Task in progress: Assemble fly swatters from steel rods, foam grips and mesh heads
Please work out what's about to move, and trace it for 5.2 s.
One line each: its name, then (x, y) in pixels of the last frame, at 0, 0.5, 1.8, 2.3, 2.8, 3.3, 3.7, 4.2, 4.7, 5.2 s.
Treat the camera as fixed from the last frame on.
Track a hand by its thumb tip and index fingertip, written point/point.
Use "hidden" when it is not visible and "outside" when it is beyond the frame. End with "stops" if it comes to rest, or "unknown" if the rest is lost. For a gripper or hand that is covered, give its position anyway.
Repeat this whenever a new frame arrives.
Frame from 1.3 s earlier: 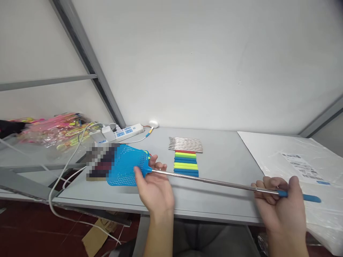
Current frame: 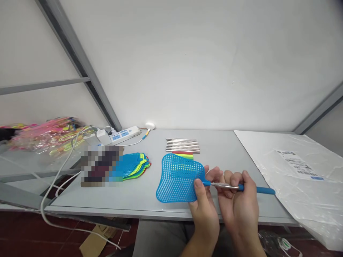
assembled blue fly swatter: (214, 184) (184, 179) (227, 152) (226, 157) (221, 165) stops
blue foam grip: (182, 176) (182, 176) (182, 176) (182, 176) (167, 178) (166, 177) (165, 179) (198, 178) (197, 182) (202, 181)
telescopic steel rod: hidden hidden hidden hidden (179, 139) (179, 139) (181, 124) (239, 123) (239, 137) (214, 156)
left hand: (194, 179)/(203, 169) (162, 164)/(168, 158) (187, 170)/(190, 164) (169, 176)/(172, 175) (172, 187)/(172, 181) (175, 194)/(174, 187) (174, 192)/(174, 187) (192, 182)/(199, 183) (192, 186)/(198, 187) (204, 185)/(206, 194)
right hand: (240, 172)/(233, 189) (214, 193)/(214, 191) (234, 168)/(233, 166) (228, 172)/(230, 166) (181, 135)/(182, 137) (174, 139)/(175, 140) (179, 126)/(179, 126) (241, 108)/(247, 107) (240, 121)/(245, 121) (205, 152)/(202, 155)

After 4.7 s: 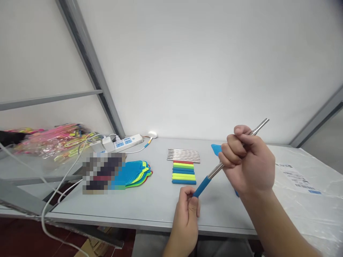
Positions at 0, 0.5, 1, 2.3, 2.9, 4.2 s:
blue foam grip: (200, 188) (203, 191) (213, 192) (186, 196) (49, 232) hidden
telescopic steel rod: (236, 149) (215, 165) (222, 171) (184, 182) (67, 205) (208, 191)
blue mesh swatter head: (129, 173) (129, 173) (129, 173) (129, 173) (126, 179) (242, 167)
left hand: (194, 195)/(199, 197) (205, 195)/(208, 204) (221, 191)/(224, 179) (195, 191)/(199, 188) (75, 214)/(90, 208) (204, 199)/(208, 192)
right hand: (236, 136)/(240, 136) (207, 162)/(204, 165) (213, 160)/(215, 179) (184, 181)/(180, 169) (131, 190)/(125, 183) (233, 180)/(237, 191)

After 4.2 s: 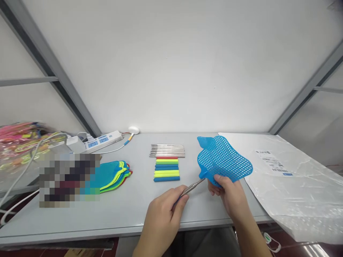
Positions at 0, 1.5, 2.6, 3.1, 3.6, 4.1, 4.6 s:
blue foam grip: hidden hidden hidden (205, 203) (196, 202) (208, 195) (224, 197)
telescopic steel rod: (190, 188) (193, 188) (206, 188) (190, 186) (178, 189) (171, 186) (176, 186)
blue mesh swatter head: (224, 161) (232, 172) (243, 172) (158, 149) (138, 160) (101, 171) (105, 177)
left hand: (185, 198)/(190, 190) (187, 198)/(190, 189) (203, 195)/(206, 194) (181, 170)/(188, 173) (161, 175)/(171, 176) (134, 179)/(144, 177) (153, 180)/(163, 181)
right hand: (215, 175)/(219, 186) (219, 181)/(224, 193) (220, 178)/(227, 196) (197, 199)/(196, 199) (193, 206)/(189, 209) (203, 201)/(199, 196) (184, 190)/(181, 191)

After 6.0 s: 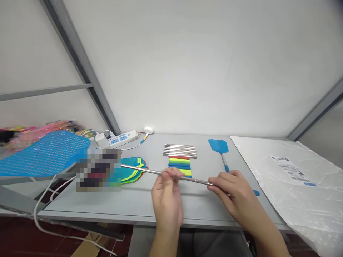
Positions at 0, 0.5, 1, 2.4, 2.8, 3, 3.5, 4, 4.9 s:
blue foam grip: (252, 192) (302, 186) (304, 179) (342, 193) hidden hidden hidden hidden (300, 189)
telescopic steel rod: (166, 174) (178, 163) (186, 167) (218, 180) (247, 188) (251, 186) (243, 189) (246, 202) (204, 187)
blue mesh swatter head: (46, 155) (60, 142) (68, 152) (85, 166) (127, 169) (136, 172) (126, 178) (141, 177) (94, 186)
left hand: (164, 171)/(173, 175) (136, 151)/(142, 155) (185, 163)/(196, 164) (147, 169)/(158, 170) (169, 171)/(182, 173) (149, 170)/(160, 168) (137, 175)/(152, 165) (152, 175)/(166, 168) (102, 182)/(119, 170)
right hand: (212, 186)/(207, 184) (259, 183)/(257, 180) (263, 182)/(279, 172) (293, 183)/(285, 184) (265, 185)/(253, 186) (276, 185)/(266, 188) (264, 185)/(255, 190) (238, 194)/(232, 192) (280, 183)/(275, 185)

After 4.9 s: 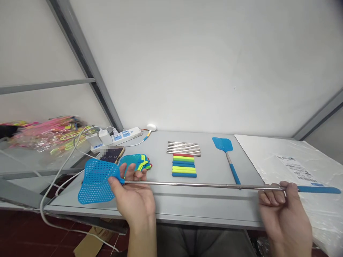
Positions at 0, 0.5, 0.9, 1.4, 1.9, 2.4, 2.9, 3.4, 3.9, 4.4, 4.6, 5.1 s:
blue foam grip: (319, 190) (294, 195) (240, 187) (222, 184) (230, 194) (226, 200) (215, 203) (255, 169) (240, 169) (239, 172) stops
telescopic steel rod: (212, 186) (226, 188) (191, 180) (173, 181) (182, 184) (196, 186) (189, 185) (249, 155) (238, 155) stops
blue mesh swatter head: (100, 182) (162, 182) (127, 173) (115, 177) (124, 173) (159, 171) (152, 162) (240, 138) (235, 142) (229, 143) (229, 143) (233, 144)
left hand: (107, 178)/(125, 166) (179, 180)/(195, 176) (142, 172)/(157, 162) (126, 177)/(136, 161) (138, 173)/(145, 161) (175, 173)/(181, 161) (169, 167)/(174, 155) (221, 185)/(222, 173) (242, 193)/(242, 178) (245, 194)/(243, 178) (245, 194)/(242, 178) (248, 197)/(242, 178)
right hand: (290, 183)/(284, 185) (258, 187)/(248, 188) (259, 183)/(252, 186) (227, 190)/(228, 177) (245, 190)/(245, 197) (229, 196)/(223, 196) (213, 207)/(211, 209) (256, 175)/(251, 177) (241, 171)/(241, 171) (242, 174)/(239, 169) stops

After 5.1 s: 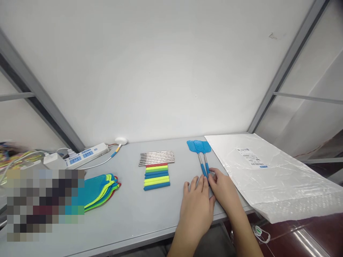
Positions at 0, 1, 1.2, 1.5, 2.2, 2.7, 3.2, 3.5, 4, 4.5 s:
blue foam grip: (157, 186) (157, 186) (157, 186) (157, 191) (158, 194) (155, 189) (161, 191) (165, 190) (163, 200) (174, 193)
telescopic steel rod: hidden hidden hidden (152, 155) (156, 154) (169, 120) (197, 160) (193, 159) (178, 165) (179, 173)
left hand: (214, 194)/(210, 178) (136, 192)/(138, 187) (137, 197)/(140, 191) (152, 199)/(155, 194) (155, 202)/(153, 194) (137, 188)/(149, 189) (149, 194)/(158, 193) (155, 192)/(162, 193) (164, 197)/(172, 198) (175, 194)/(179, 195)
right hand: (210, 174)/(209, 170) (206, 174)/(204, 170) (181, 176)/(180, 173) (160, 154)/(161, 157) (159, 155)/(160, 153) (175, 122)/(176, 120) (198, 153)/(199, 157) (197, 154)/(195, 159) (171, 169)/(166, 174) (181, 160)/(175, 178)

